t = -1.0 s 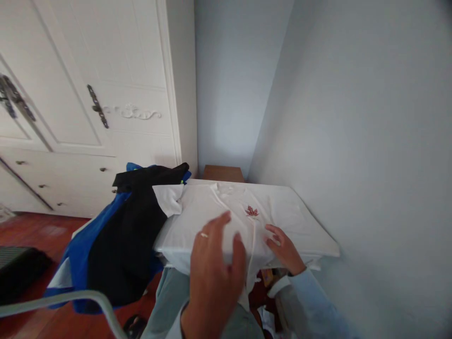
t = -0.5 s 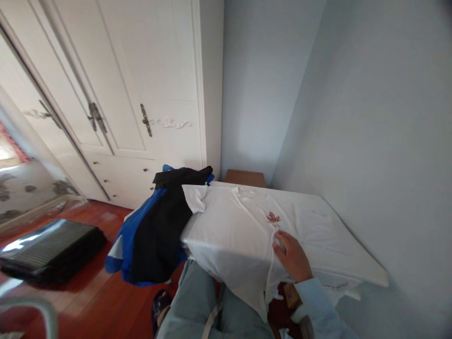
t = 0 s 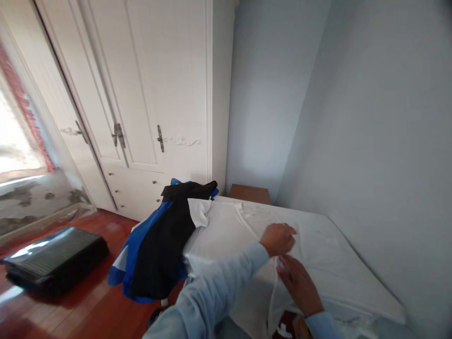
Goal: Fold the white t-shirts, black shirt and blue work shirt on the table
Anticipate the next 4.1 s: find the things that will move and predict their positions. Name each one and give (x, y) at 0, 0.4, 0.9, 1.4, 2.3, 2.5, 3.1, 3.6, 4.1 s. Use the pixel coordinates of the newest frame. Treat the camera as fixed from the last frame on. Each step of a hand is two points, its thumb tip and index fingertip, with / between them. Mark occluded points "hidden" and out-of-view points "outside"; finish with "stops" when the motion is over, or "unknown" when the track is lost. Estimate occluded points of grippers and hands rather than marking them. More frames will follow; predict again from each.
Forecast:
white t-shirt with red leaf logo: (244, 247) (247, 255) (248, 256) (251, 253) (256, 254) (258, 256) (256, 252) (257, 255) (259, 256)
left hand: (292, 240)/(295, 237) (221, 227)/(221, 221) (226, 216)/(220, 214) (236, 214)/(232, 206) (249, 220)/(247, 212) (249, 221)/(247, 212) unknown
right hand: (280, 269)/(278, 262) (284, 263)/(285, 253) (296, 238)/(298, 236) unknown

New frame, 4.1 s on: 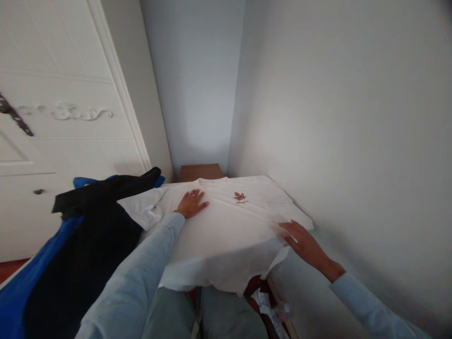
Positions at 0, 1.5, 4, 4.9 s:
white t-shirt with red leaf logo: (222, 232) (212, 235) (215, 239) (215, 239)
left hand: (207, 203)/(203, 193) (155, 203)/(152, 197) unknown
right hand: (282, 236)/(276, 226) (224, 197)/(223, 192) stops

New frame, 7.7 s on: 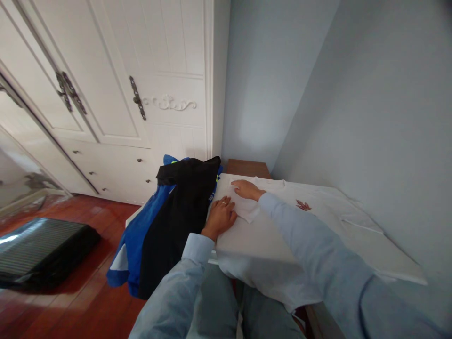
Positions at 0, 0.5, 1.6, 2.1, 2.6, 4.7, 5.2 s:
white t-shirt with red leaf logo: (267, 237) (268, 234) (274, 231) (273, 234) (273, 233) (271, 225) (274, 224)
left hand: (233, 211)/(235, 205) (236, 213)/(236, 210) (241, 198)/(237, 200) (264, 199)/(258, 189) (265, 199)/(259, 189) (329, 211)/(318, 198) unknown
right hand: (235, 190)/(230, 185) (226, 189)/(225, 183) (365, 221)/(365, 218) (357, 213)/(359, 210) (353, 209)/(358, 214) (349, 186)/(348, 179) (327, 201)/(323, 194)

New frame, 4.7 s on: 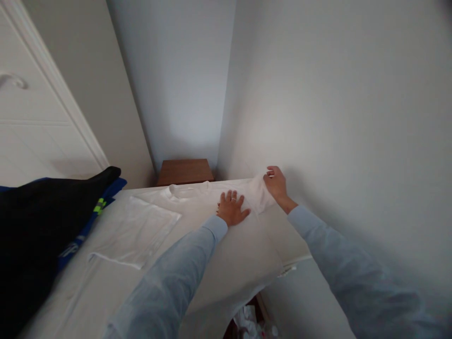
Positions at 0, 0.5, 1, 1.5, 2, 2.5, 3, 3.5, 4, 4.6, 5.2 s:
white t-shirt with red leaf logo: (194, 247) (195, 248) (195, 253) (192, 258) (193, 259) (193, 261) (194, 260) (197, 258) (198, 255) (197, 260) (198, 256)
right hand: (263, 180)/(263, 172) (246, 201)/(244, 193) (248, 220)/(245, 210) (229, 197)/(227, 192) (232, 197)/(231, 191) (232, 197)/(231, 191) (215, 208)/(209, 202) (215, 207)/(214, 199) stops

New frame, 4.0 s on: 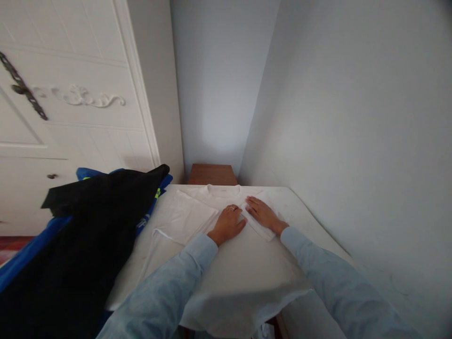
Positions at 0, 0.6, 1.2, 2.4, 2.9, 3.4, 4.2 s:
white t-shirt with red leaf logo: (230, 250) (228, 254) (229, 250) (221, 259) (226, 262) (228, 253) (236, 309)
left hand: (245, 220)/(243, 213) (247, 222)/(243, 210) (234, 219)/(229, 207) (174, 288)/(174, 258) outside/(142, 318) (168, 330)/(165, 310) outside
right hand: (246, 208)/(244, 201) (247, 209)/(244, 201) (247, 209)/(244, 201) (276, 272)/(266, 251) (322, 308)/(321, 287) (281, 316)/(280, 303) outside

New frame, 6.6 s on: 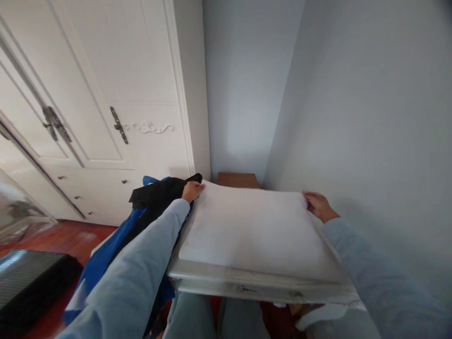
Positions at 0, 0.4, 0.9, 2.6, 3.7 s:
left hand: (204, 187)/(202, 191) (204, 184)/(203, 188) (207, 195)/(204, 193) (209, 200)/(205, 193) (220, 221)/(218, 213)
right hand: (299, 192)/(304, 193) (297, 190)/(298, 188) (286, 196)/(288, 196) unknown

